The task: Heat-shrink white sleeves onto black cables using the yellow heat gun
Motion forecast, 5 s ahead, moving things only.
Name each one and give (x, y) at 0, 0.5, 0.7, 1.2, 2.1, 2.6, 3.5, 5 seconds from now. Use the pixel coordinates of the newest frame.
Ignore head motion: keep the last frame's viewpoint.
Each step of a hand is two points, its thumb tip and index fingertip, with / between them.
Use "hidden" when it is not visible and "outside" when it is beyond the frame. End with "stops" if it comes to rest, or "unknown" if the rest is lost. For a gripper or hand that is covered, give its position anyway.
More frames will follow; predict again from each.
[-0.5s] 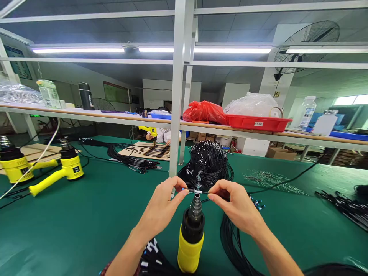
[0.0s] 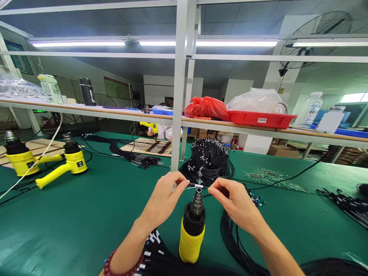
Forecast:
black cable with white sleeve: hidden hidden hidden (171, 235) (204, 191) (201, 188) stops
left hand: (189, 178)/(186, 188) (143, 251)/(150, 247) (144, 258)/(149, 253) (159, 228)/(158, 239) (192, 181)/(186, 198) (191, 180)/(185, 195) (190, 179)/(186, 197) (190, 179)/(188, 186)
right hand: (209, 187)/(212, 198) (262, 213)/(263, 216) (254, 221)/(252, 218) (241, 217)/(234, 210) (210, 189)/(221, 200) (208, 186)/(216, 195) (211, 187)/(210, 196) (210, 188)/(210, 196)

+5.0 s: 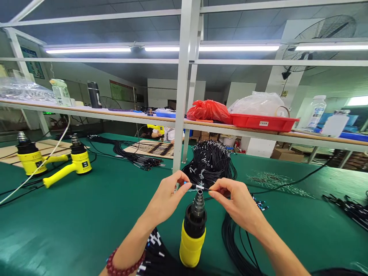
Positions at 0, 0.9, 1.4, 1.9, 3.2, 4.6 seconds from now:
black cable with white sleeve: hidden hidden hidden (203, 228) (202, 189) (201, 188)
left hand: (191, 180)/(189, 187) (138, 270)/(146, 261) unknown
right hand: (211, 190)/(210, 197) (257, 228)/(254, 229) (242, 237)/(235, 234) (210, 242)/(202, 226) (208, 188)/(215, 195) (210, 189)/(211, 197)

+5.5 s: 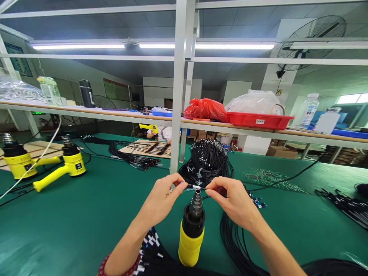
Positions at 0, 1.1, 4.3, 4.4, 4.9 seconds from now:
black cable with white sleeve: hidden hidden (205, 242) (211, 232) (200, 195)
left hand: (188, 181)/(185, 192) (186, 177)/(182, 196) (195, 239)/(189, 253) (203, 228)/(199, 239) (194, 191)/(181, 203)
right hand: (208, 189)/(207, 195) (209, 187)/(212, 203) unknown

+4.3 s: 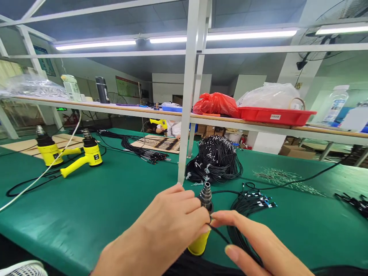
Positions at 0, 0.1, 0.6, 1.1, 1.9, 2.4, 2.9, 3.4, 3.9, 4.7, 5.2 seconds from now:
black cable with white sleeve: (215, 229) (221, 220) (209, 187) (208, 182) (208, 180) (208, 181) (207, 180) (207, 180) (209, 178) (262, 196) hidden
left hand: (206, 226)/(200, 237) (214, 217)/(209, 226) (204, 182)/(191, 193) (200, 174)/(191, 187) (199, 174)/(195, 182) (199, 172)/(192, 184) (197, 169)/(191, 184) (199, 174)/(197, 181) (197, 173)/(197, 179) (155, 236)/(157, 237) (198, 215)/(189, 222)

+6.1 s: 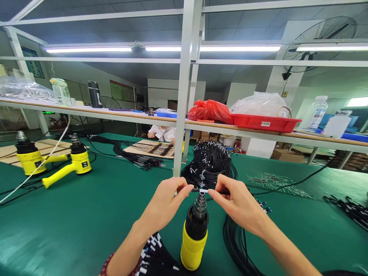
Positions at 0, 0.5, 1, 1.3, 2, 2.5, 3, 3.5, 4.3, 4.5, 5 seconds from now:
black cable with white sleeve: (204, 191) (203, 190) (203, 190) (204, 190) (204, 188) (202, 189) (262, 197) (256, 208) hidden hidden hidden
black cable with white sleeve: hidden hidden hidden hidden hidden hidden hidden hidden (205, 249) (209, 224) (208, 195)
left hand: (194, 183)/(187, 199) (194, 185)/(190, 194) (192, 180)/(189, 198) (194, 185)/(191, 194) (194, 183)/(192, 191) (193, 178)/(185, 196) (161, 222)/(165, 223) (158, 262)/(166, 258) (189, 247)/(192, 264) (211, 230)/(211, 236) (196, 186)/(185, 206)
right hand: (210, 189)/(221, 198) (210, 190)/(220, 196) (213, 189)/(214, 199) (213, 190)/(215, 198) (214, 190)/(216, 199) (213, 189)/(215, 204) (259, 197)/(259, 208) (255, 207)/(256, 213) (233, 237)/(224, 223) (220, 229)/(222, 243) (215, 192)/(225, 204)

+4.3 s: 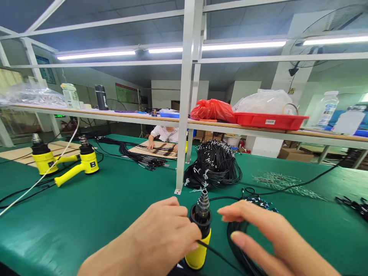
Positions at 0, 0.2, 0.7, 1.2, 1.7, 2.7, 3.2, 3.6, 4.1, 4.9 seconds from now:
black cable with white sleeve: (207, 246) (210, 222) (210, 193) (206, 188) (206, 187) (205, 189) (204, 187) (208, 186) hidden hidden
left hand: (191, 244)/(194, 260) (212, 227)/(213, 233) (198, 184)/(187, 204) (196, 180)/(190, 195) (196, 182)/(192, 193) (195, 179)/(191, 192) (195, 181)/(192, 192) (195, 180)/(195, 189) (160, 249)/(170, 242) (185, 235)/(177, 243)
right hand: (235, 235)/(226, 221) (221, 226)/(223, 240) (216, 190)/(227, 202) (213, 187)/(221, 196) (213, 188)/(218, 196) (216, 190)/(215, 200) (215, 192)/(215, 199) (217, 189)/(220, 199) (274, 216)/(276, 222) (235, 217)/(229, 213)

